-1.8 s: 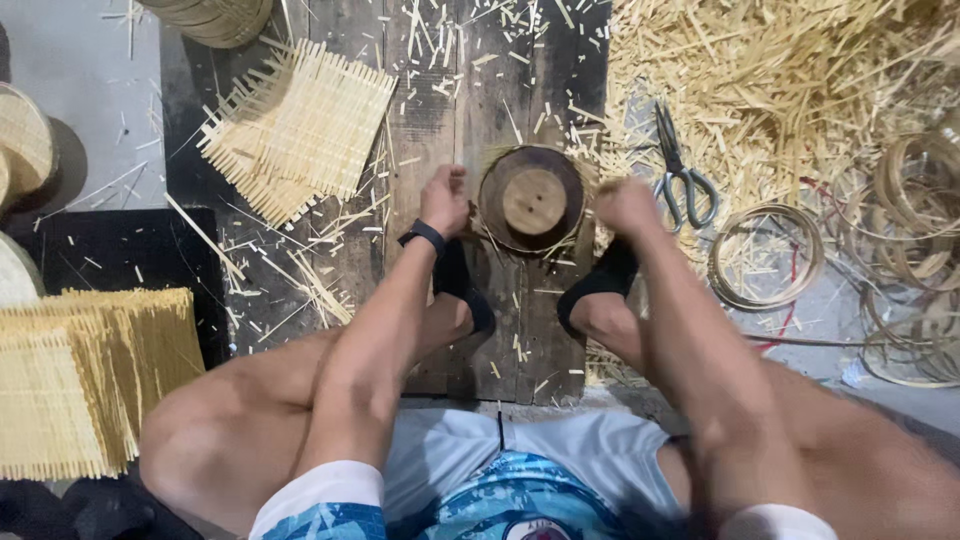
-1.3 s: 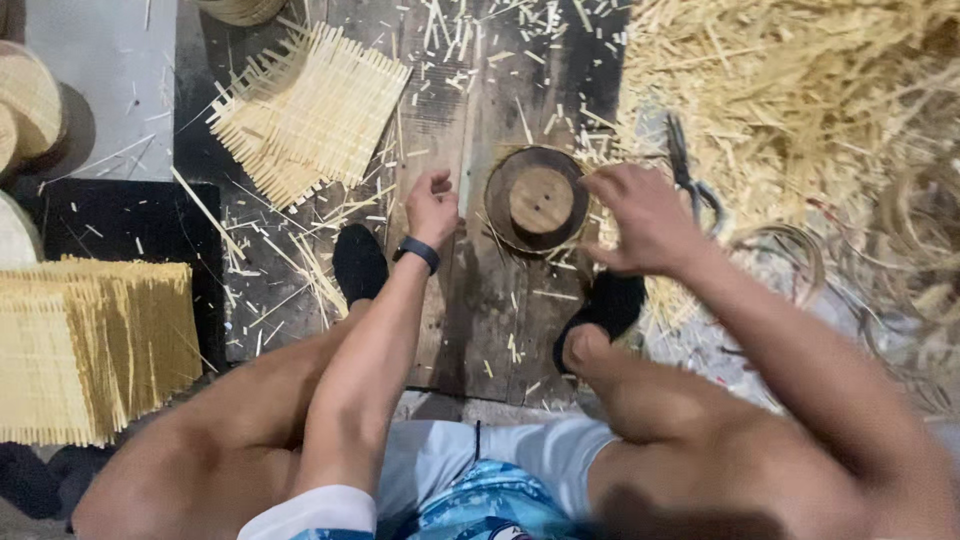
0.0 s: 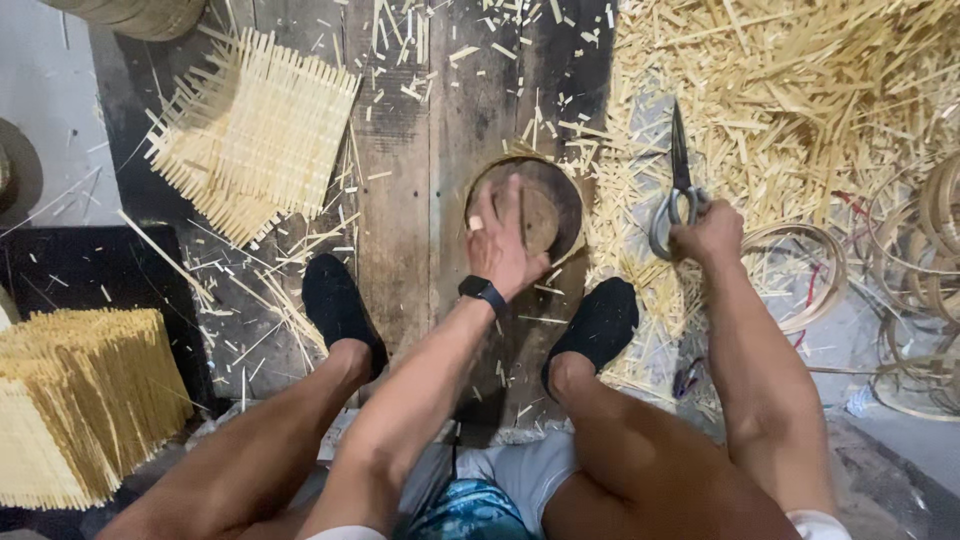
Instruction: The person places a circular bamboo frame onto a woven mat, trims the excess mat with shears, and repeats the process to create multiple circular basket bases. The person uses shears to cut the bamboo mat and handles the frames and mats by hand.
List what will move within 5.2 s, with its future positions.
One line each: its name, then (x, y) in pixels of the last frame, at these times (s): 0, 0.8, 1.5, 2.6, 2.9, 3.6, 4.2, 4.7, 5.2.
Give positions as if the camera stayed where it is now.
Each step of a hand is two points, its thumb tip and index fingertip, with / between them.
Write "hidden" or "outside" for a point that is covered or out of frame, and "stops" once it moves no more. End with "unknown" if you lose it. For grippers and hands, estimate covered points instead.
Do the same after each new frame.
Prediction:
large metal shears: (681, 187) (625, 208) (613, 195) (601, 200) (606, 199) (598, 192) (607, 197) (632, 178) (682, 169)
round woven basket base: (526, 212) (531, 214) (534, 220) (529, 230) (524, 226) (535, 220) (531, 219) (534, 221) (537, 233)
dark round wooden mold: (526, 213) (531, 214) (532, 220) (529, 230) (524, 226) (536, 223) (532, 222) (535, 224) (537, 238)
left hand: (546, 257)/(513, 179) (554, 251)/(534, 180) (530, 266)/(550, 193) (549, 266)/(521, 189) (533, 273)/(536, 197) (527, 269)/(557, 199) (531, 270)/(547, 198) (533, 280)/(554, 205) (515, 188)/(510, 172)
right hand: (669, 228)/(700, 219) (636, 226)/(661, 225) (630, 207)/(659, 208) (617, 212)/(651, 202) (627, 212)/(652, 209) (618, 208)/(648, 203) (627, 208)/(655, 212) (631, 206)/(663, 206) (603, 219)/(608, 216)

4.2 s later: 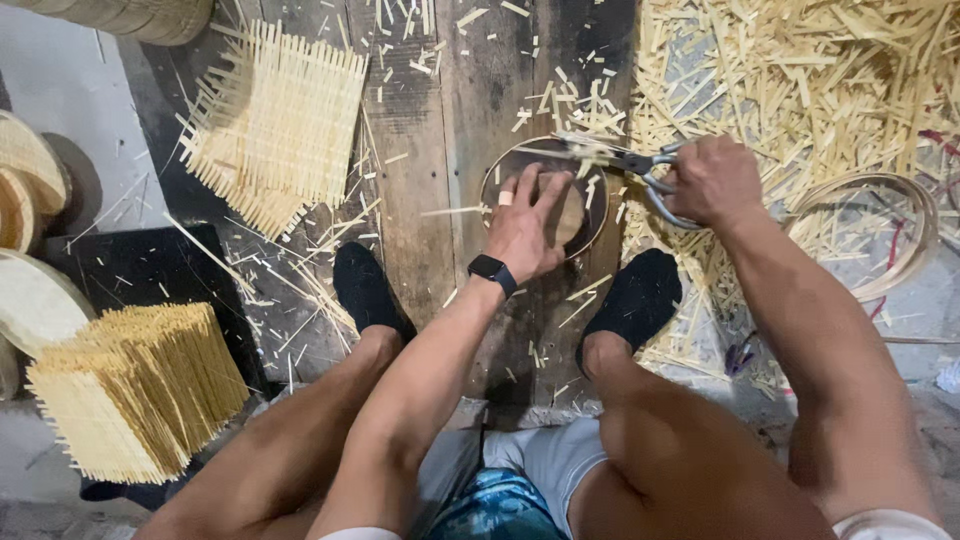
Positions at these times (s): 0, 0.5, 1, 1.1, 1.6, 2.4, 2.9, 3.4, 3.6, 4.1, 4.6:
large metal shears: (639, 165) (667, 142) (729, 125) stops
round woven basket base: (546, 199) (549, 203) (557, 213) (560, 217) (559, 216) (568, 194) (558, 203) (556, 185) (555, 195) (477, 21) hidden
dark round wooden mold: (547, 202) (550, 206) (557, 218) (561, 221) (560, 222) (569, 194) (564, 204) (573, 197) (589, 224) (639, 211) (534, 185)
left hand: (554, 252)/(566, 174) (556, 262)/(574, 181) (535, 165)/(531, 147) (544, 167)/(542, 151) (527, 159)/(517, 150) (514, 230)/(521, 235) (514, 228)/(517, 224) (527, 205)/(527, 179) (518, 203)/(515, 183) (441, 107)/(440, 103) (488, 166)/(484, 159)
right hand: (663, 176)/(697, 177) (667, 174)/(706, 170) (635, 191)/(642, 186) (615, 196)/(623, 189) (615, 207)/(626, 201) (620, 225)/(620, 229) (592, 237)/(638, 185) (565, 208)/(573, 202) (591, 207)/(582, 220) (684, 218)/(632, 211) (587, 191)/(563, 188)

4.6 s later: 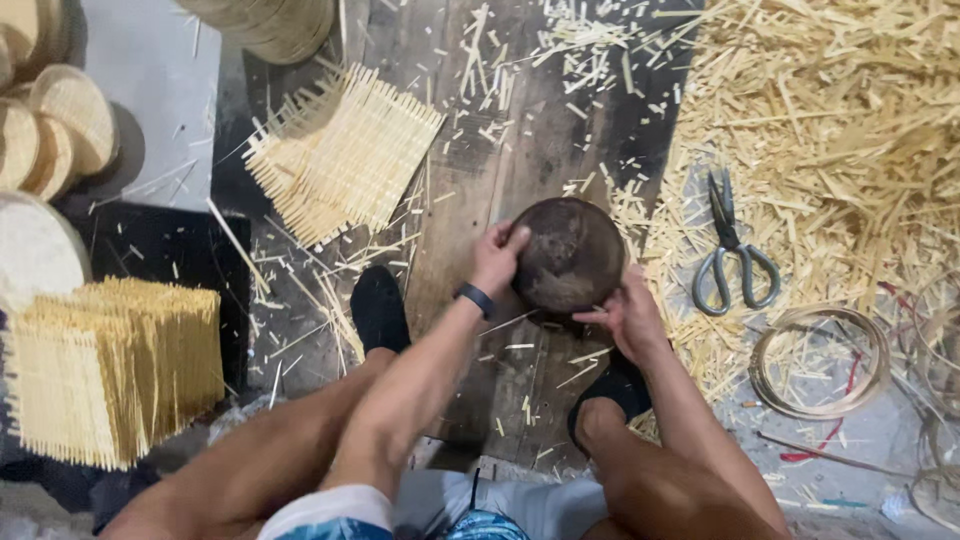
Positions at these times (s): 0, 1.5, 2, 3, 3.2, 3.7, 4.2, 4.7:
square woven bamboo mat: (354, 147) (551, 249) (561, 243) (567, 242) (562, 253) stops
left hand: (526, 230)/(520, 224) (512, 317)/(522, 306) (525, 249)/(515, 219) (532, 303)/(529, 248) (541, 299)/(539, 273) (570, 265)/(616, 215) (574, 260)/(609, 223) (570, 251)/(584, 218)
right hand: (621, 272)/(596, 265) (619, 271)/(613, 267) (606, 271)/(617, 261) (623, 267)/(652, 238) (626, 269)/(656, 250) (605, 292)/(636, 273) (607, 288)/(635, 272) (609, 274)/(650, 250)

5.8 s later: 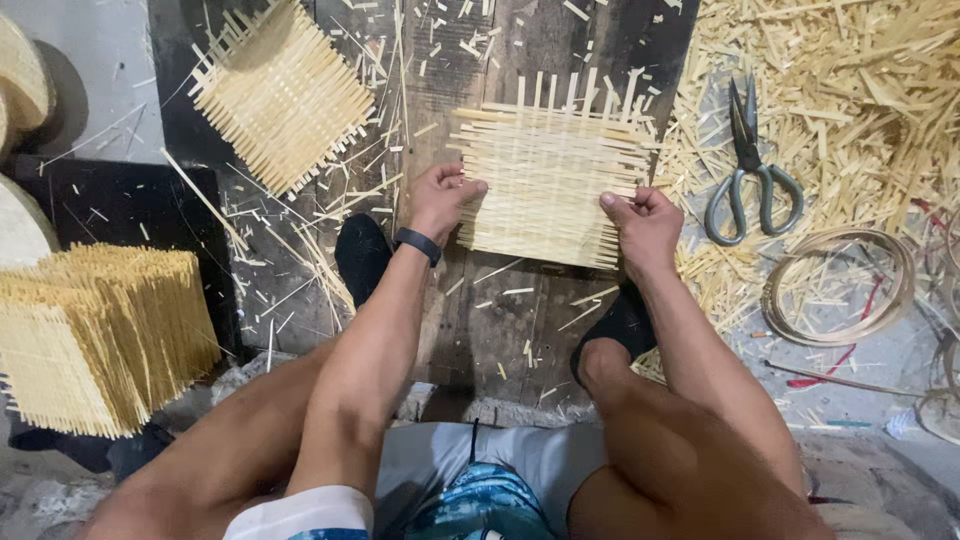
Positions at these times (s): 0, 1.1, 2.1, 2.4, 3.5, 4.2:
square woven bamboo mat: (549, 180) (559, 194) (566, 200) (566, 203) (551, 172) (558, 173)
left hand: (483, 187)/(464, 170) (523, 146)/(519, 111) (534, 178)/(532, 138) (536, 184)/(526, 142) (547, 177)/(564, 162) (608, 169)/(633, 162)
right hand: (604, 197)/(615, 198) (652, 171)/(686, 142) (622, 130)/(621, 136) (635, 142)/(652, 126) (606, 225)/(627, 212) (600, 231)/(618, 211)

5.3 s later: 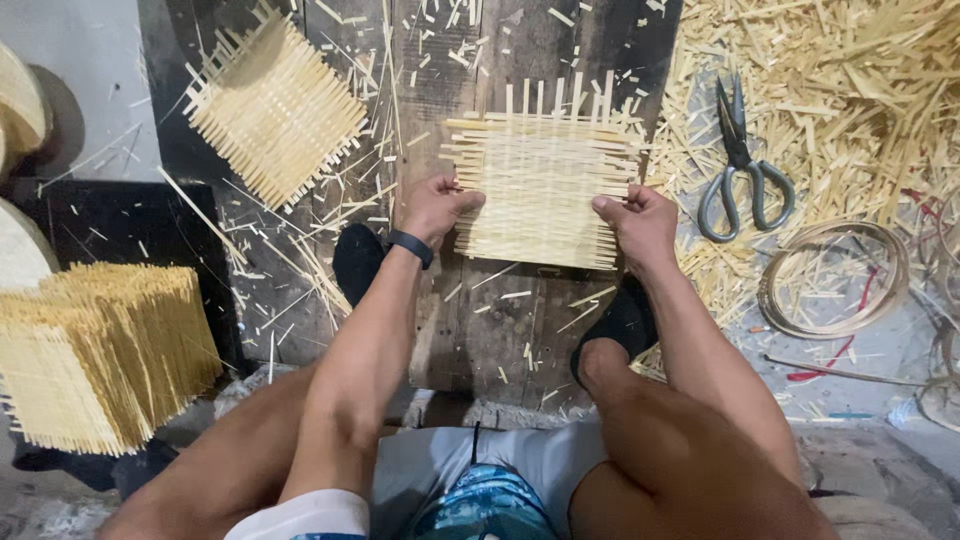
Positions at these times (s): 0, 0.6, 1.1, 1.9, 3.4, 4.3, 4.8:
bundle of bamboo hoops: (834, 279) (834, 279) (862, 268) (843, 257) (889, 273) stops
single thin bamboo hoop: hidden hidden hidden hidden (723, 252) (579, 255) (558, 204)
left hand: (479, 196)/(471, 185) (499, 221)/(465, 212) (527, 250)/(529, 252) (563, 276)/(561, 273) (593, 172)/(620, 197) (524, 165)/(514, 203) (470, 150)/(481, 176)
right hand: (598, 201)/(604, 194) (667, 206)/(683, 195) (820, 277)/(825, 278) (865, 300)/(861, 306) (886, 254)/(847, 214) (684, 201)/(686, 240) (639, 202)/(632, 189)

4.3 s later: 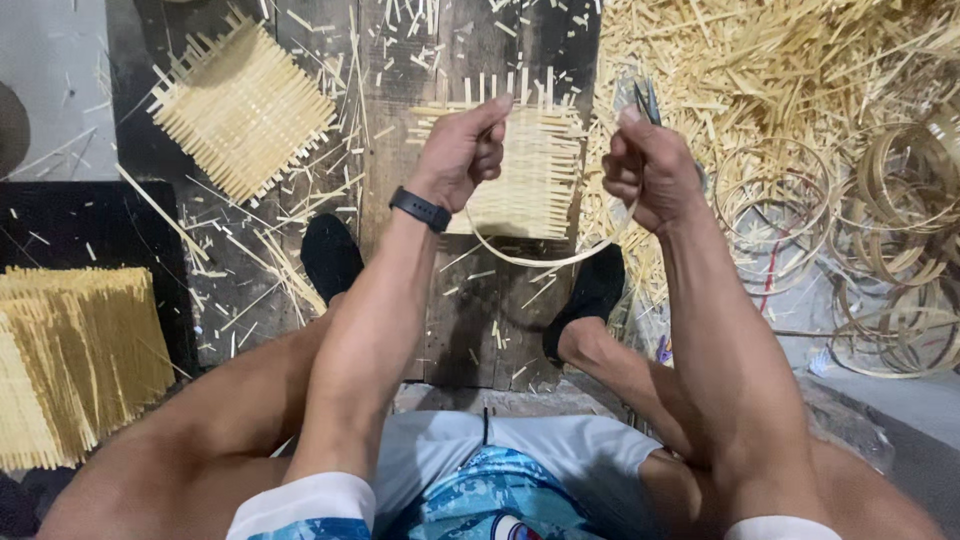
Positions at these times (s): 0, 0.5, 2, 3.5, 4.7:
single thin bamboo hoop: (549, 174) (524, 151) (509, 172) (520, 171) (520, 170)
left hand: (499, 98)/(491, 133) (446, 105)/(455, 129) (452, 169)/(445, 166) (513, 114)/(514, 105) (506, 108)/(505, 109)
right hand: (628, 113)/(632, 150) (590, 142)/(582, 137) (564, 164)/(568, 161) (510, 225)/(506, 237) (515, 214)/(521, 223)

